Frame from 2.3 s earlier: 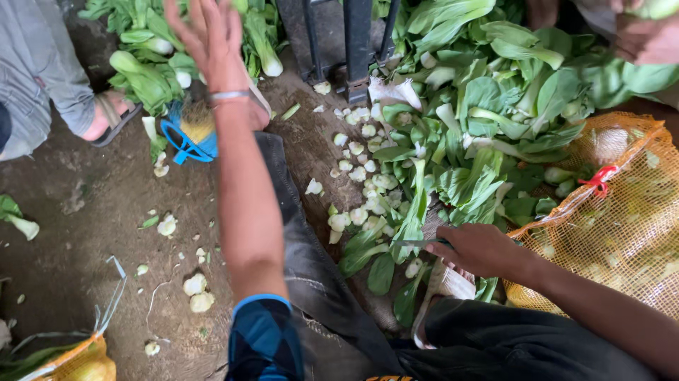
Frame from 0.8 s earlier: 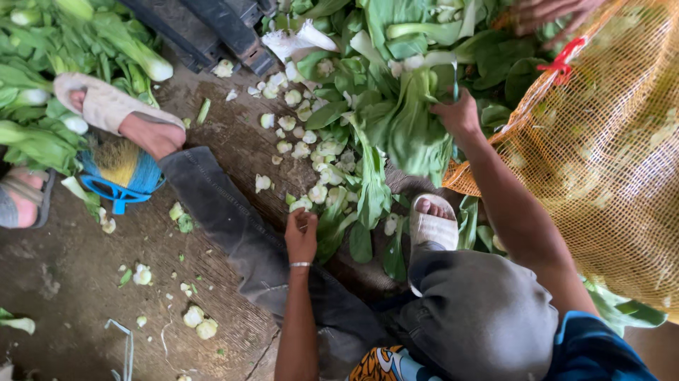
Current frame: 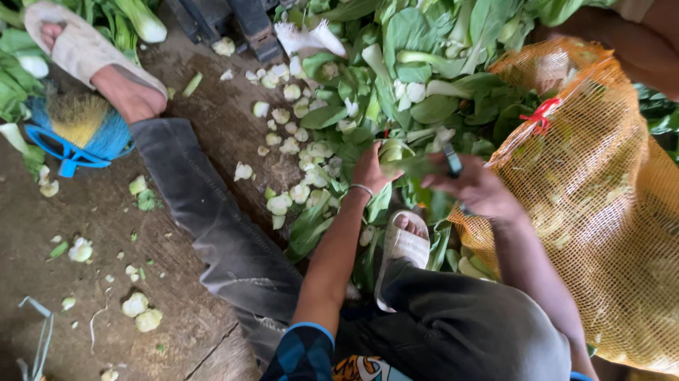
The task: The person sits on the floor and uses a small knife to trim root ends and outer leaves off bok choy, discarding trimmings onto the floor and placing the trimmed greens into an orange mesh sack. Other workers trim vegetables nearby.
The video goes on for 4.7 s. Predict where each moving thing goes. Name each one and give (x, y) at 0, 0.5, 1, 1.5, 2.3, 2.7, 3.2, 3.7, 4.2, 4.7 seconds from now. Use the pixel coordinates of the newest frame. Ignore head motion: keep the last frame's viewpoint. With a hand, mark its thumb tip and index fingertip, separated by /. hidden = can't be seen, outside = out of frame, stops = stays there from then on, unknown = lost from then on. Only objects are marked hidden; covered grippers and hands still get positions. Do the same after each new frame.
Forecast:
small knife with teal handle: (450, 157) (386, 236) (312, 303) (316, 297) (365, 215) (377, 203) (382, 233) (351, 246) (357, 207) (359, 231)
large bok choy head: (397, 159) (329, 198) (297, 253) (287, 267) (343, 282) (363, 269) (348, 265) (340, 264) (357, 258) (157, 356)
left hand: (406, 168)/(379, 125) (356, 216)/(309, 173) (327, 272)/(271, 237) (316, 275)/(255, 260) (371, 308)/(333, 263) (386, 293)/(351, 245) (369, 287)/(333, 243) (359, 278)/(326, 240) (365, 294)/(338, 239) (144, 362)/(161, 351)
right hand: (436, 189)/(416, 165) (393, 249)/(396, 218) (338, 315)/(346, 279) (330, 315)/(343, 287) (378, 230)/(392, 213) (367, 238)/(377, 188) (370, 256)/(368, 217) (357, 292)/(345, 230) (348, 257)/(361, 206) (347, 254)/(351, 230)

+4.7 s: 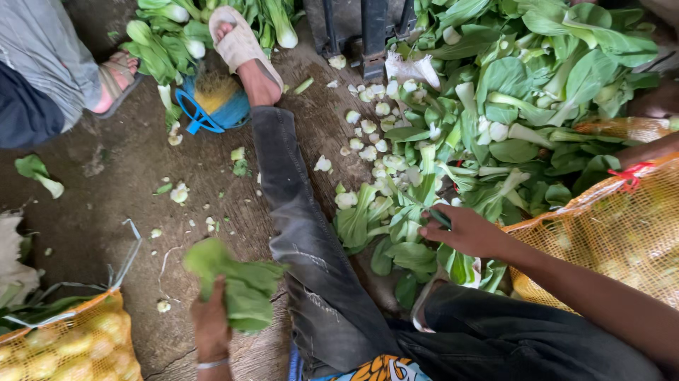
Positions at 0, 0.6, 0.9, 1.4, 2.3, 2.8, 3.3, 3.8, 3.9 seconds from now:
small knife with teal handle: (437, 218) (420, 219) (436, 211) (506, 192) (451, 162) (464, 197) (498, 205) (488, 208) (485, 207)
large bok choy head: (231, 280) outside hidden hidden hidden hidden hidden hidden hidden
bunch of loose bok choy stalks and leaves: hidden hidden hidden (470, 235) (441, 183) (444, 210) (477, 207) (467, 210) (466, 210)
left hand: (223, 280)/(233, 279) outside (353, 103)/(328, 75) (408, 224)/(402, 203) (381, 207)/(372, 201) (400, 203)/(394, 199) (419, 241)/(392, 214) (393, 224)/(390, 217) (394, 223)/(390, 216)
right hand: (423, 233)/(427, 218) (418, 241)/(419, 227) (440, 226)/(436, 213) (507, 194)/(511, 187) (432, 172)/(453, 171) (442, 205)/(438, 199) (467, 215)/(470, 205) (455, 218)/(456, 212) (453, 217)/(455, 211)

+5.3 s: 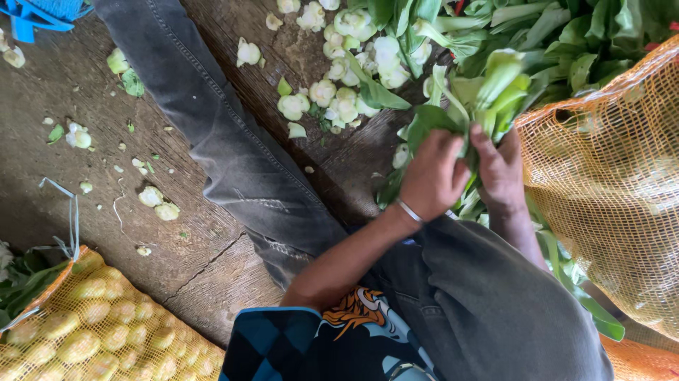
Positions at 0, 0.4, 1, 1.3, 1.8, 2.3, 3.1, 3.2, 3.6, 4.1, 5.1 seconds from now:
bunch of loose bok choy stalks and leaves: (467, 116) (468, 121) (420, 123) (439, 109) (435, 118) (477, 255) (521, 255) stops
left hand: (467, 160)/(461, 132) (388, 116)/(390, 76) (387, 90)/(377, 82) (410, 133)/(406, 123) (374, 238)/(390, 203) (320, 197)/(325, 184) (331, 222)/(337, 211) (326, 231)/(332, 219) (281, 247)/(287, 232) (293, 218)/(290, 198) (287, 227)/(336, 215)
right hand: (477, 130)/(480, 108) (477, 117)/(484, 96) (425, 128)/(431, 109) (448, 135)/(458, 106) (473, 214)/(508, 186) (492, 330)/(520, 324) (517, 337)/(518, 332) (506, 339)/(497, 328) (454, 328)/(464, 298) (427, 330)/(426, 305) (427, 315)/(435, 294)

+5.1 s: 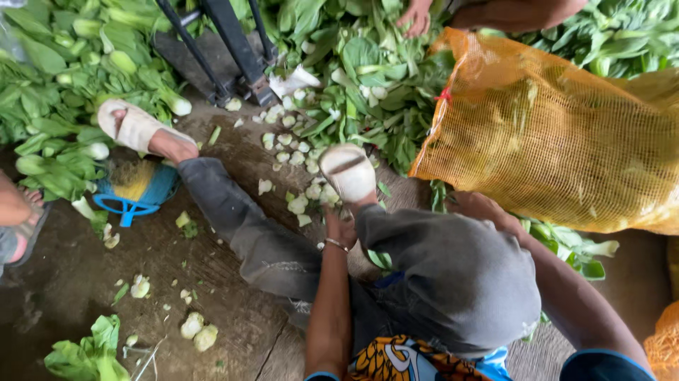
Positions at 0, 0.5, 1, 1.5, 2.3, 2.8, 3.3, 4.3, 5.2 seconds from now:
small knife with teal handle: hidden (437, 198) (440, 181) (470, 153) (472, 102) (477, 111) (470, 118) (381, 25) (442, 19)
orange mesh sack with red tie: (546, 138) (546, 138) (546, 138) (546, 130) (550, 132) (569, 144) (569, 144) (536, 146) (536, 146)
left hand: (320, 196)/(351, 195) (328, 158)/(348, 167) (309, 185)/(318, 197) (346, 146)/(346, 150) (456, 136)/(465, 134) (483, 118)/(483, 97) (483, 116)/(488, 100) (347, 113)/(339, 103) (352, 87)/(334, 79)
right hand: (440, 202)/(438, 194) (428, 211)/(413, 192) (431, 182)/(437, 172) (429, 137)/(425, 110) (464, 113)/(470, 110) (471, 115)/(477, 114) (463, 121)/(468, 120) (370, 21)/(376, 15) (433, 28)/(429, 25)

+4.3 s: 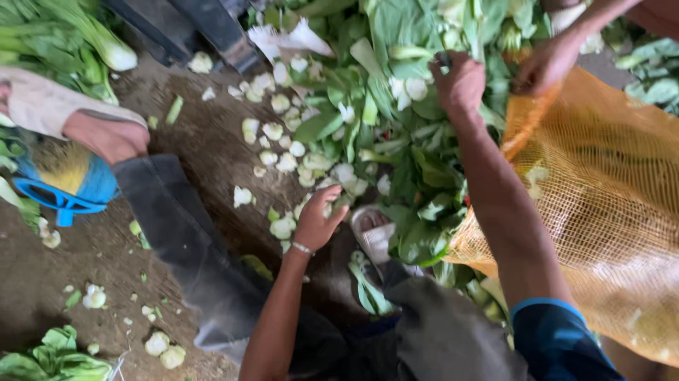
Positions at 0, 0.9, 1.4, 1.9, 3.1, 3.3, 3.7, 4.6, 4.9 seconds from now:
small knife with teal handle: (442, 60) (572, 161) (448, 178) (404, 230) outside outside (289, 377) (361, 314) (355, 311)
small bok choy head: hidden (366, 126) (324, 147) (302, 233) outside outside (291, 362) (331, 322) (328, 324)
handful of broad green leaves: hidden (477, 180) (404, 190) (398, 261) hidden hidden hidden hidden hidden
left hand: (353, 206)/(344, 180) (369, 139)/(343, 119) (331, 149)/(329, 147) (296, 230)/(268, 219) outside/(384, 379) outside (322, 357)/(285, 298) (348, 337)/(322, 287) (338, 345)/(322, 290)
right hand: (424, 47)/(438, 35) (544, 161)/(538, 152) (432, 188)/(432, 167) (402, 256)/(404, 233) outside outside outside/(287, 358) (347, 352)/(342, 307) (353, 351)/(353, 306)

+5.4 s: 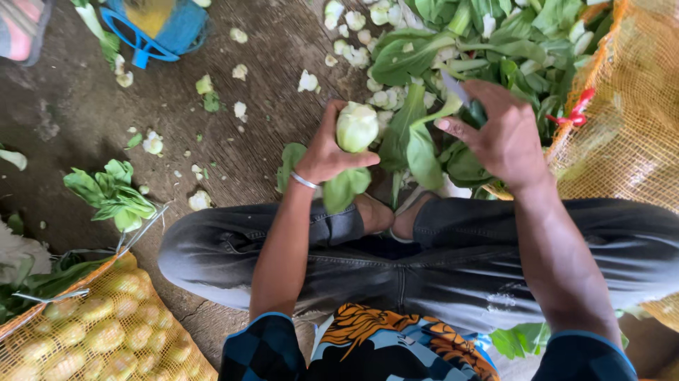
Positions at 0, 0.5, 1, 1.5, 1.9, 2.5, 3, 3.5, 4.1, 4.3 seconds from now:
small knife with teal handle: (463, 97) (404, 165) (393, 175) (447, 133) (439, 141) (429, 151) hidden hidden (632, 68) (584, 137)
small bok choy head: (356, 129) (383, 146) (385, 158) (388, 168) (306, 147) hidden hidden hidden hidden hidden
clump of leafy bok choy: hidden hidden hidden hidden hidden hidden (479, 142) (484, 146) (557, 118) (509, 99)
left hand: (375, 159)/(357, 110) (398, 183)/(399, 139) (399, 193)/(404, 147) (403, 201)/(409, 162) (289, 128)/(295, 128) outside (326, 122)/(326, 115) (332, 120)/(331, 113) (376, 146)/(383, 139) (400, 119)/(434, 108)
right hand: (445, 130)/(466, 91) (413, 177)/(432, 150) (411, 187)/(427, 162) (448, 146)/(453, 128) (436, 159)/(433, 143) (433, 162)/(431, 144) (498, 96)/(498, 95) (496, 176)/(505, 142) (597, 100)/(632, 92) (557, 162)/(559, 134)

